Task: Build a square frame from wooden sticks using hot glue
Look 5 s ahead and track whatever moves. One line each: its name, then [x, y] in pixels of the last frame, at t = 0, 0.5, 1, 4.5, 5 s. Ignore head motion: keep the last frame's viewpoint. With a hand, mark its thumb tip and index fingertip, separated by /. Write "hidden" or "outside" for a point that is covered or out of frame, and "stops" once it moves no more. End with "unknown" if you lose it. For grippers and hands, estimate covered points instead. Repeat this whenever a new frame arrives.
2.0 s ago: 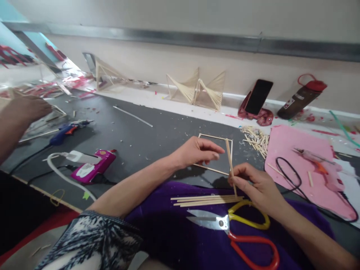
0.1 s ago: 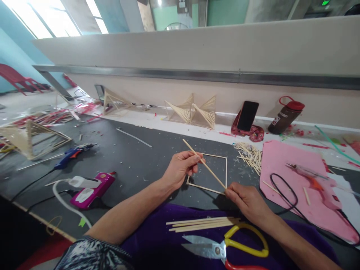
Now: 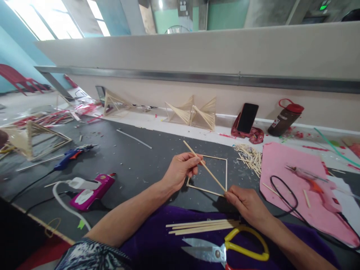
long wooden stick: [205, 167] [205, 167] [206, 168] [162, 107] [162, 107]
left hand: [202, 158]/[203, 159] [208, 167]/[210, 170] [201, 160]/[203, 162] [164, 105]/[164, 103] [162, 103]/[163, 102]

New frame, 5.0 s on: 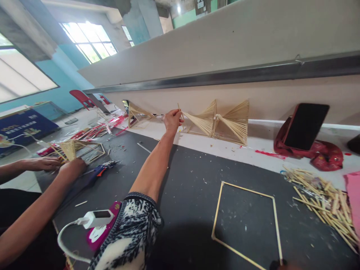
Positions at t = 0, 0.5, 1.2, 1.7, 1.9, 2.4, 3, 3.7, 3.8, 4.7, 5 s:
long wooden stick: [181, 116] [211, 167] outside outside outside outside [269, 263] [243, 216] [243, 216] [253, 228] [253, 229]
short wooden stick: hidden hidden hidden hidden hidden hidden outside [266, 253] [263, 249] [259, 248] [259, 249]
left hand: [180, 112]/[182, 110] [211, 144]/[211, 148] outside outside outside outside [280, 241]/[274, 235] [244, 197]/[242, 199] [244, 196]/[242, 198] [258, 212]/[257, 215] [259, 213]/[258, 216]

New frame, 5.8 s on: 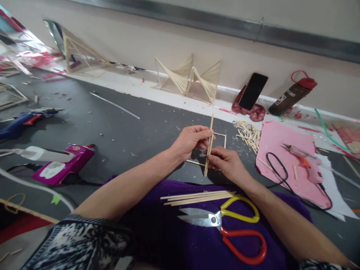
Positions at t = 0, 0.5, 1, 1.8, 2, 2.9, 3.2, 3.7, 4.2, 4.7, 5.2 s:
long wooden stick: [209, 144] [209, 145] [209, 145] [209, 145] [209, 145] [213, 143] [210, 128] [212, 139] [210, 143] [206, 148] [211, 164]
short wooden stick: [209, 155] [210, 154] [211, 154] [211, 154] [211, 154] [215, 152] [266, 137] [332, 241] [287, 210] [280, 205] [271, 197]
thin wooden stick: outside outside outside outside outside outside [352, 253] [333, 245] [294, 216] [286, 211] [275, 203]
left hand: [213, 133]/[213, 136] [213, 133]/[213, 136] [211, 135]/[212, 134] [211, 135]/[212, 134] [211, 135]/[212, 134] [214, 133]/[214, 133] [209, 125]/[212, 126] [214, 132]/[216, 132] [216, 134]/[215, 135] [220, 139]/[217, 141] [229, 159]/[225, 162]
right hand: [209, 157]/[205, 158] [208, 156]/[208, 165] [208, 156]/[208, 165] [207, 156]/[205, 163] [208, 156]/[206, 164] [210, 155]/[206, 160] [249, 142]/[243, 145] [335, 247]/[333, 247] [295, 218]/[292, 217] [251, 177]/[247, 179] [229, 158]/[225, 151]

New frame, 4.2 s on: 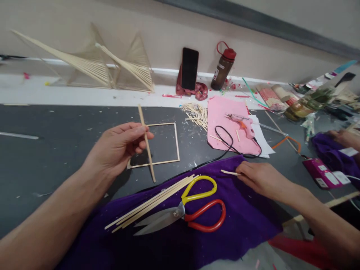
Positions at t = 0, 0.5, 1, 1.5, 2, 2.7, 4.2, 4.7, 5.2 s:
long wooden stick: [147, 143] [140, 153] [148, 170] [154, 174] [157, 171] [157, 172] [154, 168] [162, 165] [177, 166]
short wooden stick: [236, 174] [230, 176] [222, 179] stops
thin wooden stick: [242, 176] [235, 180] [224, 185] stops
left hand: [150, 131]/[150, 132] [153, 136]/[152, 139] [165, 156]/[164, 160] [170, 160]/[168, 165] [173, 158]/[170, 161] [174, 160]/[171, 161] [172, 154]/[167, 158] [175, 154]/[172, 159] [177, 173]/[177, 172]
right hand: [243, 177]/[242, 177] [201, 161]/[201, 163] [163, 156]/[162, 148] [169, 158]/[171, 159] [172, 155]/[173, 159] [172, 156]/[173, 159] [176, 147]/[172, 146] [187, 141]/[183, 143] [189, 142]/[188, 146]

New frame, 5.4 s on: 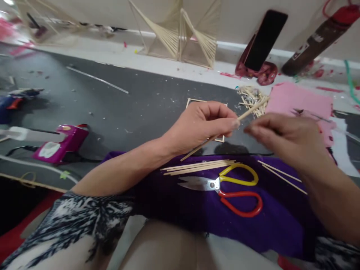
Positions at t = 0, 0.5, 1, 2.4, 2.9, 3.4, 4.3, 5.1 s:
long wooden stick: [225, 129] [217, 128] [197, 110] [193, 105] [192, 110] [191, 112] [194, 108] [199, 112]
scissors with red and yellow handles: [217, 184] [217, 185] [249, 172] [229, 122] [228, 124] [227, 125] [228, 123] [238, 124]
left hand: [241, 123]/[236, 126] [236, 116]/[230, 120] [217, 89]/[213, 95] [205, 99]/[206, 98] [209, 100]/[206, 103] [208, 101]/[205, 104] [211, 99]/[206, 102] [218, 101]/[212, 104]
right hand: [251, 138]/[247, 142] [249, 197]/[226, 180] [270, 187]/[257, 157] [231, 146]/[226, 116] [231, 144]/[223, 122] [230, 138]/[223, 120] [231, 134]/[225, 116] [240, 135]/[229, 117]

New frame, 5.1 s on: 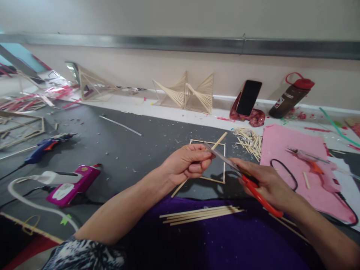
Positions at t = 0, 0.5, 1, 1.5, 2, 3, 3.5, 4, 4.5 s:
long wooden stick: [199, 165] [197, 154] [198, 158] [197, 159] [201, 159] [209, 171] [212, 171] [208, 161] [211, 164]
scissors with red and yellow handles: [236, 168] [231, 166] [233, 167] [236, 166] [234, 169] [241, 174] [245, 178] [238, 171] [239, 174]
left hand: [213, 156]/[210, 158] [209, 148]/[207, 151] [212, 147]/[211, 153] [211, 147]/[209, 152] [214, 153]/[210, 155] [225, 165]/[219, 165] [226, 168]/[222, 170] [217, 160]/[218, 161] [222, 162]/[220, 163]

